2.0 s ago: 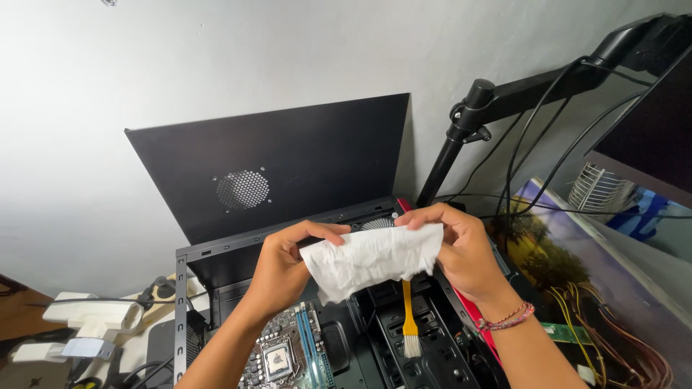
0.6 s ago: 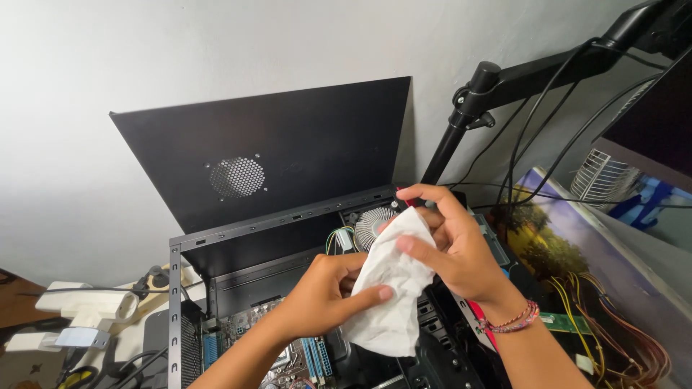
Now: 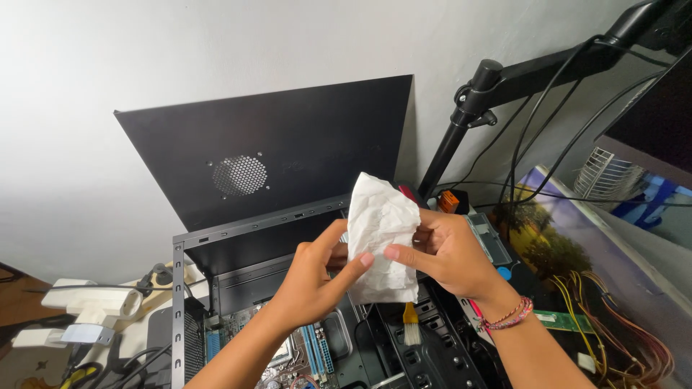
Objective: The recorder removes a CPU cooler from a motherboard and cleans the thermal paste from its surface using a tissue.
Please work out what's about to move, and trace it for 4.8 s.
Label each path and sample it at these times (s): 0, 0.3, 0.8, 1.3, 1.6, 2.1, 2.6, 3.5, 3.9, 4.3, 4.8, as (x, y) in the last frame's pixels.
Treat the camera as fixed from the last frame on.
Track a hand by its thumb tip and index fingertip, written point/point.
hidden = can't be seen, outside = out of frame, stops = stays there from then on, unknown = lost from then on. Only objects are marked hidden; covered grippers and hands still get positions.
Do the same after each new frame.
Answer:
white tissue: (383, 238) (384, 243) (381, 275) (375, 272) (376, 259) (380, 255) (381, 260) (448, 213) (440, 221) (431, 233) (418, 249)
round finned CPU cooler: (380, 223) (380, 223) (380, 223) (380, 223) (380, 223) (380, 223) (380, 223) (380, 223) (387, 234) (390, 239) (381, 242)
left hand: (372, 258)/(369, 237) (363, 248)/(363, 230) (343, 260)/(358, 263) (340, 260)/(352, 264) (342, 238)/(352, 225) (369, 259)/(365, 239) (361, 258)/(362, 244) (367, 260)/(346, 207) (383, 268)/(348, 203) (380, 273)/(355, 211) (356, 270)/(347, 206)
right hand: (390, 252)/(380, 225) (394, 246)/(384, 224) (411, 257)/(405, 265) (386, 272)/(380, 245) (390, 256)/(389, 243) (392, 251)/(392, 238) (391, 265)/(389, 246) (452, 210)/(451, 192) (420, 217)/(414, 209) (409, 219)/(408, 222) (410, 219)/(394, 215)

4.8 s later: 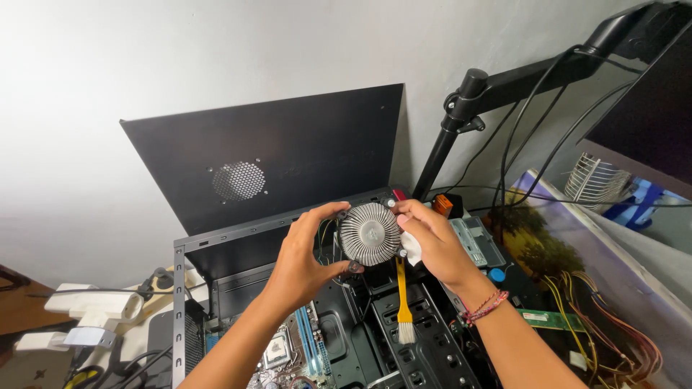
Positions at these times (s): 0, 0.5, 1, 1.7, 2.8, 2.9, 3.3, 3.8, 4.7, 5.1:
white tissue: (411, 247) (396, 260) (377, 265) (366, 274) (353, 252) (345, 260) (334, 262) (323, 267) (323, 277) (327, 283)
round finned CPU cooler: (370, 233) (350, 251) (332, 303) (327, 317) (307, 268) stops
left hand: (352, 267)/(343, 206) (333, 287)/(327, 217) (320, 344)/(306, 235) (312, 305)/(344, 280) (305, 288)/(317, 238) (307, 290)/(319, 239) (310, 288)/(320, 243) (308, 286)/(317, 241) (301, 268)/(313, 243) (301, 267)/(316, 243)
right hand: (403, 219)/(388, 216) (386, 223)/(372, 224) (349, 262)/(332, 258) (338, 277)/(326, 271) (363, 256)/(358, 238) (357, 264)/(352, 247) (348, 272)/(338, 255) (338, 275)/(330, 257) (338, 278)/(333, 253) (341, 280)/(336, 253)

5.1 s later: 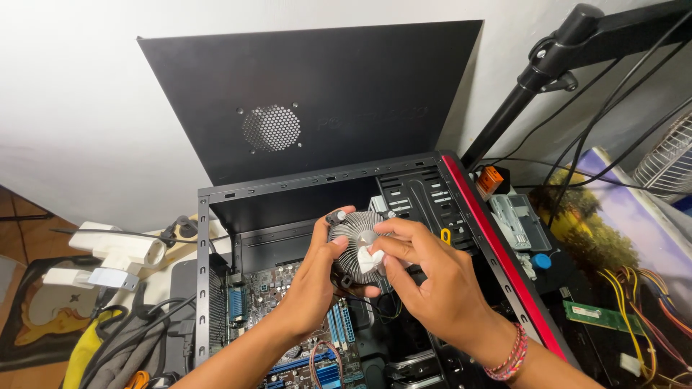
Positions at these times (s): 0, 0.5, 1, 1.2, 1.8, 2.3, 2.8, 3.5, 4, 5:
white tissue: (370, 259) (417, 227) (414, 243) (415, 245) (384, 231) (370, 241) (370, 245) (371, 244) (407, 207) (387, 236)
round finned CPU cooler: (362, 247) (364, 243) (361, 243) (361, 243) (359, 240) (360, 239) (359, 242) (361, 244) (384, 253) (370, 241)
left hand: (338, 236)/(354, 210) (337, 235)/(355, 203) (334, 235)/(348, 203) (333, 234)/(347, 203) (331, 228)/(346, 203) (331, 232)/(347, 205) (336, 233)/(348, 207) (341, 239)/(351, 210) (356, 240)/(374, 217) (346, 235)/(358, 204)
right hand: (387, 258)/(383, 226) (432, 221)/(430, 194) (427, 233)/(420, 212) (428, 236)/(419, 218) (398, 249)/(394, 218) (389, 256)/(379, 240) (386, 266)/(372, 246) (386, 271)/(371, 249) (419, 219)/(420, 206) (394, 259)/(386, 232)

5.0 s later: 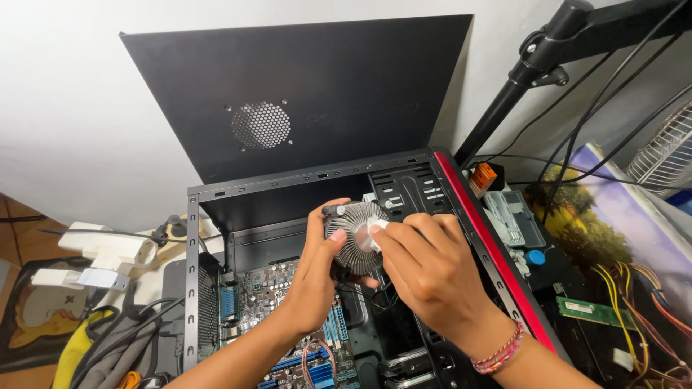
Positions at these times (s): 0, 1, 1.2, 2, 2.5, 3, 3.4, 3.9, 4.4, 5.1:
white tissue: (377, 232) (398, 213) (403, 215) (381, 223) (372, 225) (373, 221) (384, 225) (383, 228) (382, 233) (375, 238)
round finned CPU cooler: (361, 238) (356, 232) (359, 231) (357, 232) (347, 228) stops
left hand: (337, 232)/(349, 201) (331, 223)/(342, 194) (333, 224)/(344, 193) (379, 260)/(343, 194) (370, 244)/(340, 193) (362, 234)/(343, 197) (358, 231)/(343, 198) (367, 244)/(349, 202) (364, 241)/(350, 204) (359, 237)/(346, 206)
right hand: (385, 255)/(376, 228) (413, 223)/(397, 193) (419, 223)/(404, 200) (394, 236)/(395, 225) (395, 238)/(396, 230) (400, 235)/(401, 226) (417, 228)/(415, 227) (415, 238)/(411, 230) (402, 239)/(404, 214) (403, 238)/(390, 224)

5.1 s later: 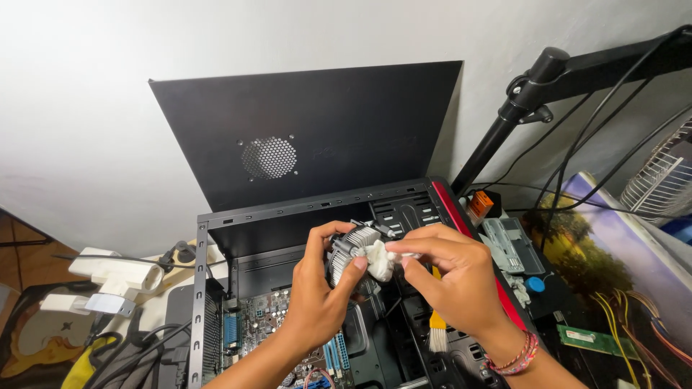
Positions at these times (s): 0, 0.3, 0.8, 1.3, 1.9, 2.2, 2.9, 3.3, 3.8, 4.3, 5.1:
white tissue: (381, 260) (389, 266) (395, 274) (398, 251) (401, 251) (390, 257) (374, 247) (369, 256) (387, 246) (373, 253) (382, 245)
round finned CPU cooler: (355, 254) (359, 255) (367, 266) (356, 250) (360, 255) stops
left hand: (366, 258)/(353, 230) (366, 262)/(354, 233) (377, 277)/(368, 237) (366, 256)/(352, 226) (356, 246)/(352, 222) (343, 236)/(357, 225) (340, 242)/(352, 227) (333, 242)/(342, 228) (336, 241)/(351, 225) stops
right hand: (407, 260)/(394, 247) (393, 268)/(393, 254) (405, 269)/(398, 262) (421, 251)/(406, 247) (407, 251)/(408, 227) (397, 261)/(401, 240) (378, 280)/(365, 250) (371, 292)/(361, 265) (391, 268)/(382, 246) (375, 283)/(365, 258) (385, 268)/(376, 249)

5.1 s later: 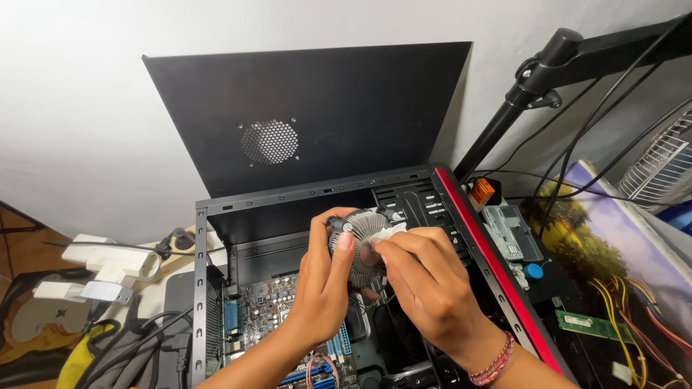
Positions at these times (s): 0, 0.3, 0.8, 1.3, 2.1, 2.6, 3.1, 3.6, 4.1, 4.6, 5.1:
white tissue: (387, 233) (383, 240) (383, 257) (384, 258) (387, 257) (389, 256) (391, 258) (388, 254) (396, 246) stops
round finned CPU cooler: (362, 247) (365, 251) (366, 254) (367, 255) (369, 259) (370, 266) (373, 268) (371, 264) (375, 259) stops
left hand: (343, 231)/(355, 214) (358, 236)/(365, 219) (362, 239)/(371, 223) (361, 240)/(372, 224) (360, 238)/(371, 224) (355, 234)/(372, 232) (360, 236)/(376, 237) (357, 232)/(372, 235) (352, 228)/(371, 226) (350, 228)/(371, 224) (347, 226)/(369, 224)
right hand: (389, 258)/(381, 238) (390, 257)/(383, 240) (390, 263)/(382, 241) (393, 262)/(380, 240) (387, 271)/(370, 252) (396, 273)/(365, 258) (403, 276)/(368, 266) (393, 268)/(380, 265) (410, 239)/(403, 233) (417, 235)/(406, 227) (404, 257)/(399, 228)

